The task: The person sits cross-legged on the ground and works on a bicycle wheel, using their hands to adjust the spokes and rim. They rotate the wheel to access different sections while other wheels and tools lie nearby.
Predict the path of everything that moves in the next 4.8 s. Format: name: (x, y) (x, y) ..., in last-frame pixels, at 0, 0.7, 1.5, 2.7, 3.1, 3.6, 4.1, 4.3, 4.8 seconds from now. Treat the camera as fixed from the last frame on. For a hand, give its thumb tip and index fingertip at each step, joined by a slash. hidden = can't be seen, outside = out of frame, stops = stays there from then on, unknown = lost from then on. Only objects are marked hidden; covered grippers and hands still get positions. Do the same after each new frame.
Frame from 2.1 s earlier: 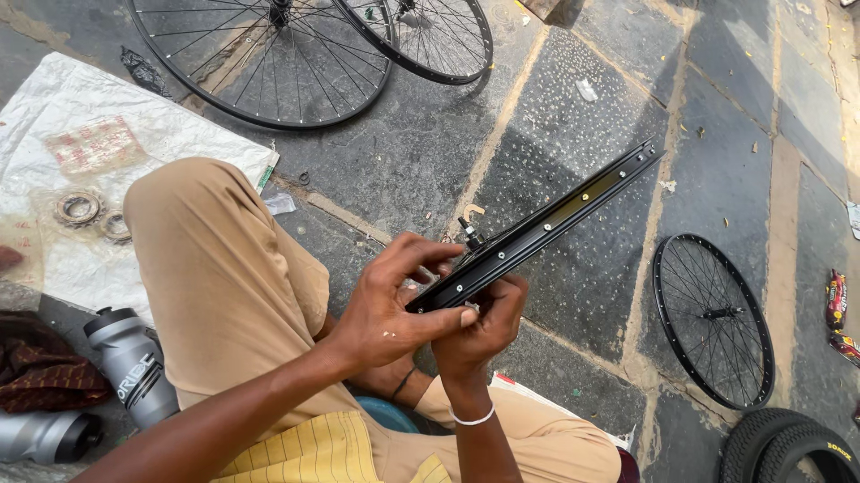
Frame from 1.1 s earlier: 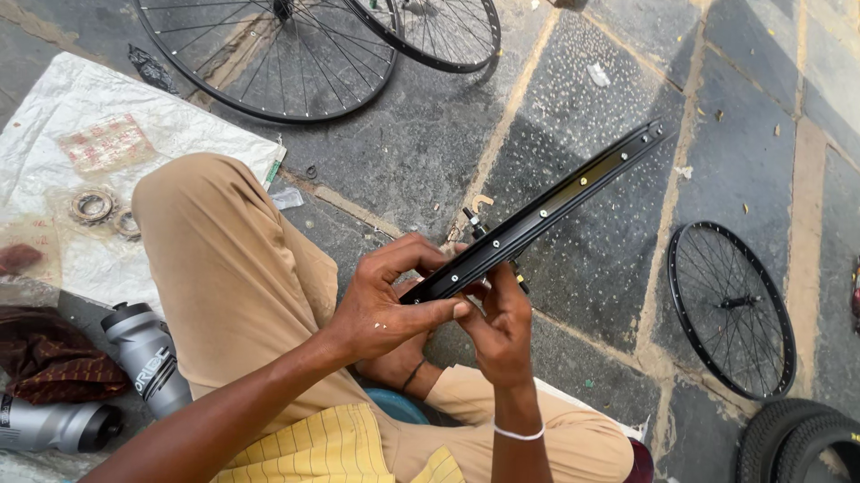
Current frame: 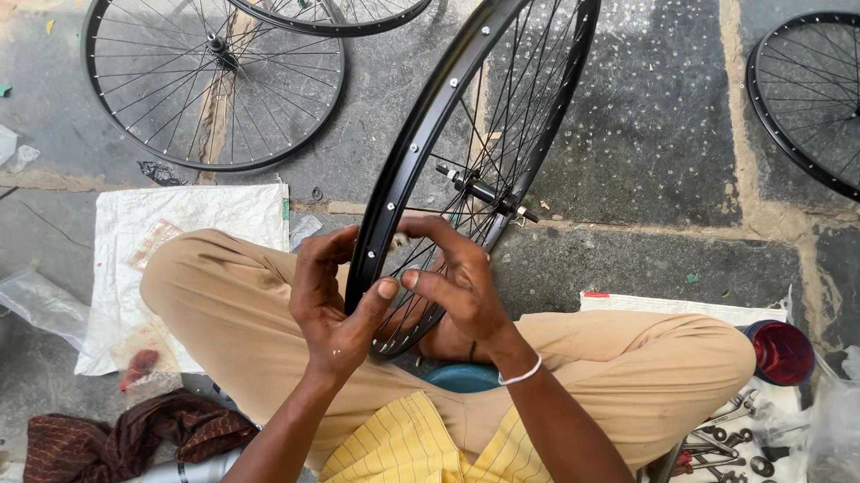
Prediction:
black spoked bicycle wheel: (477, 181) (473, 179) (448, 186) (450, 193) (461, 182) (450, 183) (450, 185) (446, 177) (451, 187)
small metal spoke wrench: (399, 243) hidden hidden hidden (428, 262) (409, 261) hidden hidden hidden
left hand: (384, 279)/(349, 236) (413, 277)/(393, 233) (413, 303)/(409, 250) (417, 283)/(380, 219) (404, 287)/(379, 248) (400, 297)/(386, 262) (407, 297)/(381, 259) (406, 293)/(386, 260) (416, 306)/(402, 252)
right hand: (408, 280)/(394, 234) (395, 266)/(412, 250) (398, 273)/(435, 247) (410, 283)/(417, 258) (428, 273)/(432, 237) (400, 278)/(409, 239) (404, 281)/(400, 241) (417, 269)/(423, 257) (409, 276)/(442, 255)

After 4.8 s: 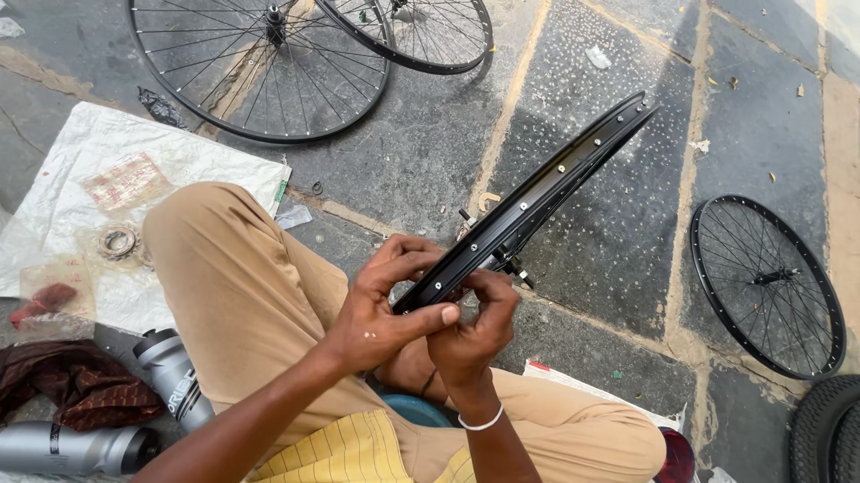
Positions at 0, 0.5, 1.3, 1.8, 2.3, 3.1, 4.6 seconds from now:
left hand: (452, 317)/(450, 266) (452, 302)/(439, 264) (474, 277)/(456, 226) (440, 299)/(417, 265) (443, 300)/(418, 259) (443, 312)/(445, 255) (449, 305)/(429, 255)
right hand: (441, 289)/(472, 280) (445, 293)/(469, 290) (455, 293)/(480, 272) (448, 291)/(437, 249) (452, 294)/(452, 262) (432, 288)/(465, 266) (434, 280)/(458, 273)

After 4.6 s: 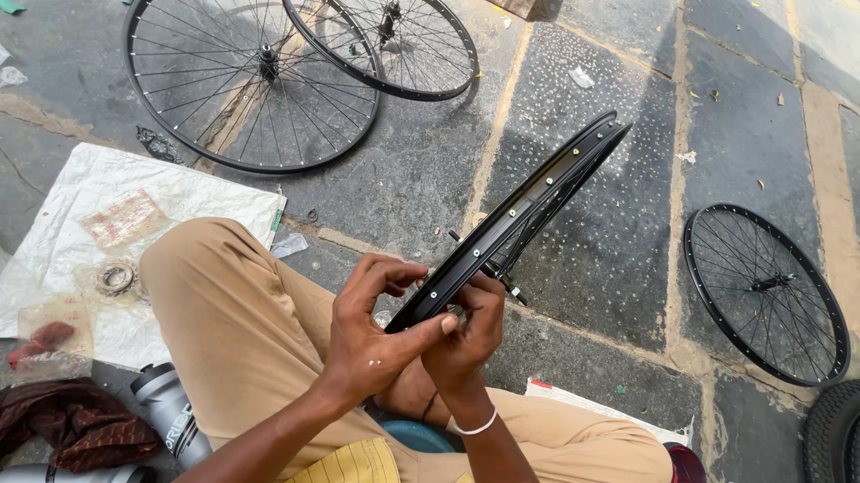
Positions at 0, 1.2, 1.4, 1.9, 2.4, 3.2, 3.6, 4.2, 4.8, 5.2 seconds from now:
small metal spoke wrench: hidden hidden hidden hidden hidden (444, 304) hidden hidden (455, 290) hidden
left hand: (443, 317)/(422, 269) (444, 321)/(438, 273) (445, 320)/(423, 249) (444, 317)/(424, 265) (446, 301)/(438, 249) (439, 308)/(419, 267) (440, 319)/(444, 271) (442, 310)/(420, 267) (440, 305)/(417, 266) (445, 318)/(446, 274)
right hand: (428, 294)/(452, 286) (417, 309)/(440, 286) (440, 302)/(447, 265) (430, 302)/(456, 281) (453, 285)/(475, 263) (457, 303)/(458, 292) (430, 307)/(447, 295) (432, 291)/(462, 289) (437, 278)/(455, 270) (421, 306)/(444, 294)

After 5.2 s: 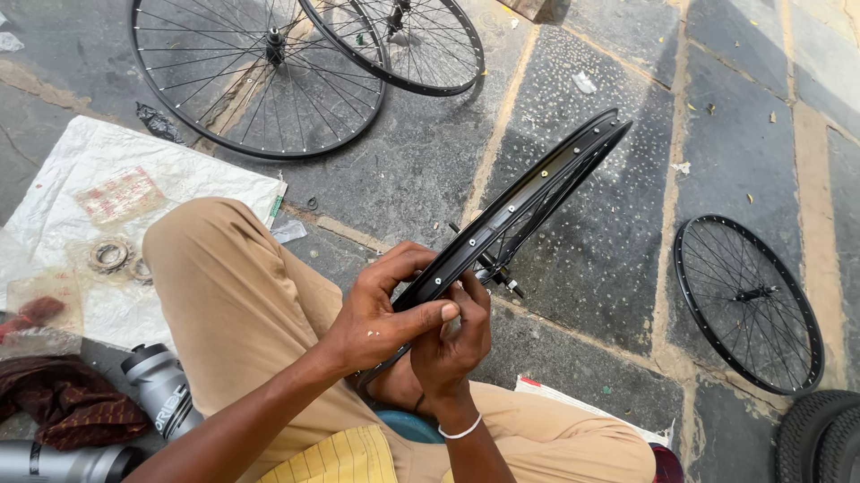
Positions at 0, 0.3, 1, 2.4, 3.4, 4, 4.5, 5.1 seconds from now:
black spoked bicycle wheel: (497, 241) (508, 244) (506, 237) (509, 236) (515, 242) (519, 242) (507, 247) (509, 238)
left hand: (453, 309)/(455, 267) (482, 289)/(474, 250) (438, 312)/(436, 265) (443, 311)/(433, 258) (458, 320)/(453, 261) (459, 310)/(439, 262) (483, 301)/(467, 240) (431, 300)/(414, 270)
right hand: (428, 298)/(451, 287) (475, 297)/(494, 278) (433, 302)/(446, 285) (437, 284)/(457, 274) (427, 308)/(455, 286) (439, 291)/(469, 291) (455, 304)/(474, 289) (447, 291)/(442, 267)

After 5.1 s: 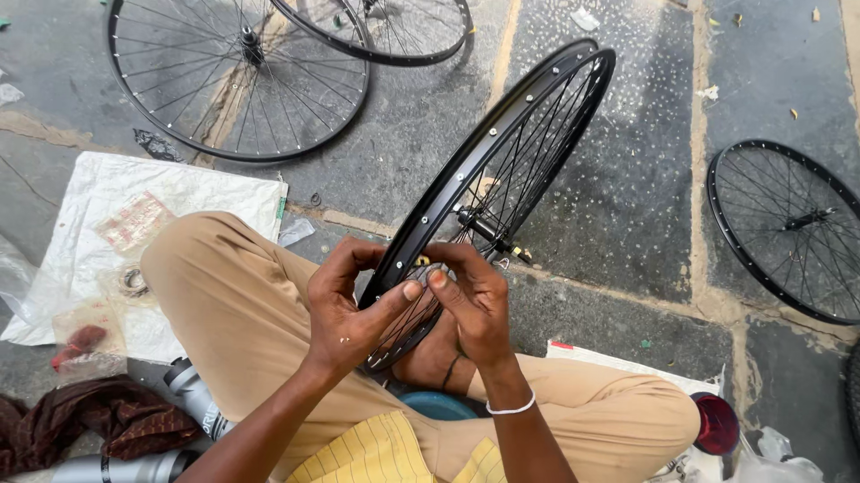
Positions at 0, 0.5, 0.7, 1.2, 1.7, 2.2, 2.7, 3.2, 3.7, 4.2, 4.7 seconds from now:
small metal spoke wrench: (423, 263) (440, 275) (447, 280) hidden hidden hidden hidden hidden hidden (427, 244) (409, 249)
left hand: (415, 285)/(395, 257) (435, 302)/(435, 264) (429, 296)/(413, 248) (431, 299)/(421, 257) (439, 311)/(436, 273) (437, 296)/(414, 252) (444, 305)/(426, 277) (430, 294)/(426, 245) (422, 268)/(410, 218) (415, 276)/(394, 226) (405, 274)/(385, 239)
right hand: (431, 273)/(425, 249) (422, 285)/(436, 277) (422, 273)/(450, 270) (431, 285)/(449, 277) (419, 305)/(440, 283) (419, 279)/(448, 279) (440, 301)/(441, 264) (426, 294)/(442, 276) (411, 295)/(424, 269) (418, 267)/(425, 226) (415, 265)/(413, 234)

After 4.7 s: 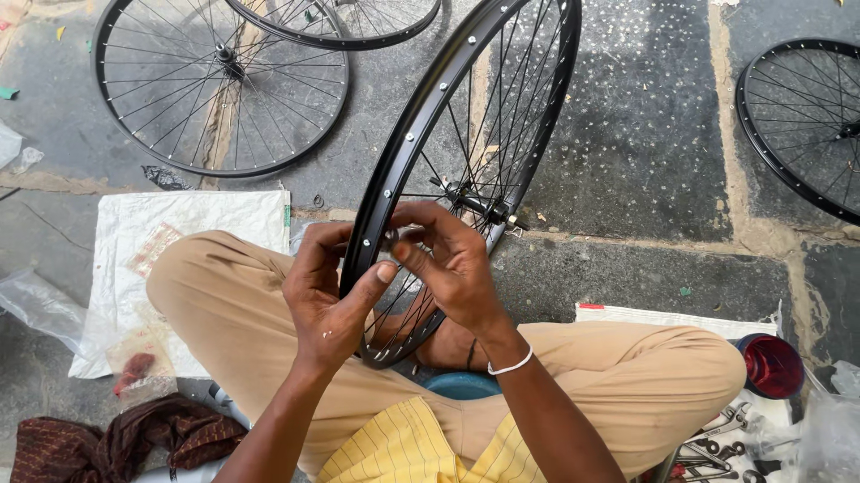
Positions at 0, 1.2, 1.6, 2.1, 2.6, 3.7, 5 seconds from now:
black spoked bicycle wheel: (468, 181) (456, 186) (458, 182) (453, 189) (458, 182) (464, 186) (467, 198)
small metal spoke wrench: (391, 239) hidden (431, 264) hidden hidden (425, 265) hidden
left hand: (390, 265)/(365, 233) (410, 268)/(380, 223) (416, 269)/(387, 231) (416, 276)/(393, 224) (425, 285)/(400, 229) (412, 280)/(389, 249) (423, 300)/(412, 247)
right hand: (400, 254)/(394, 222) (403, 255)/(428, 241) (407, 255)/(431, 233) (402, 270)/(418, 255) (397, 286)/(423, 252) (424, 270)/(415, 233) (417, 294)/(430, 270)

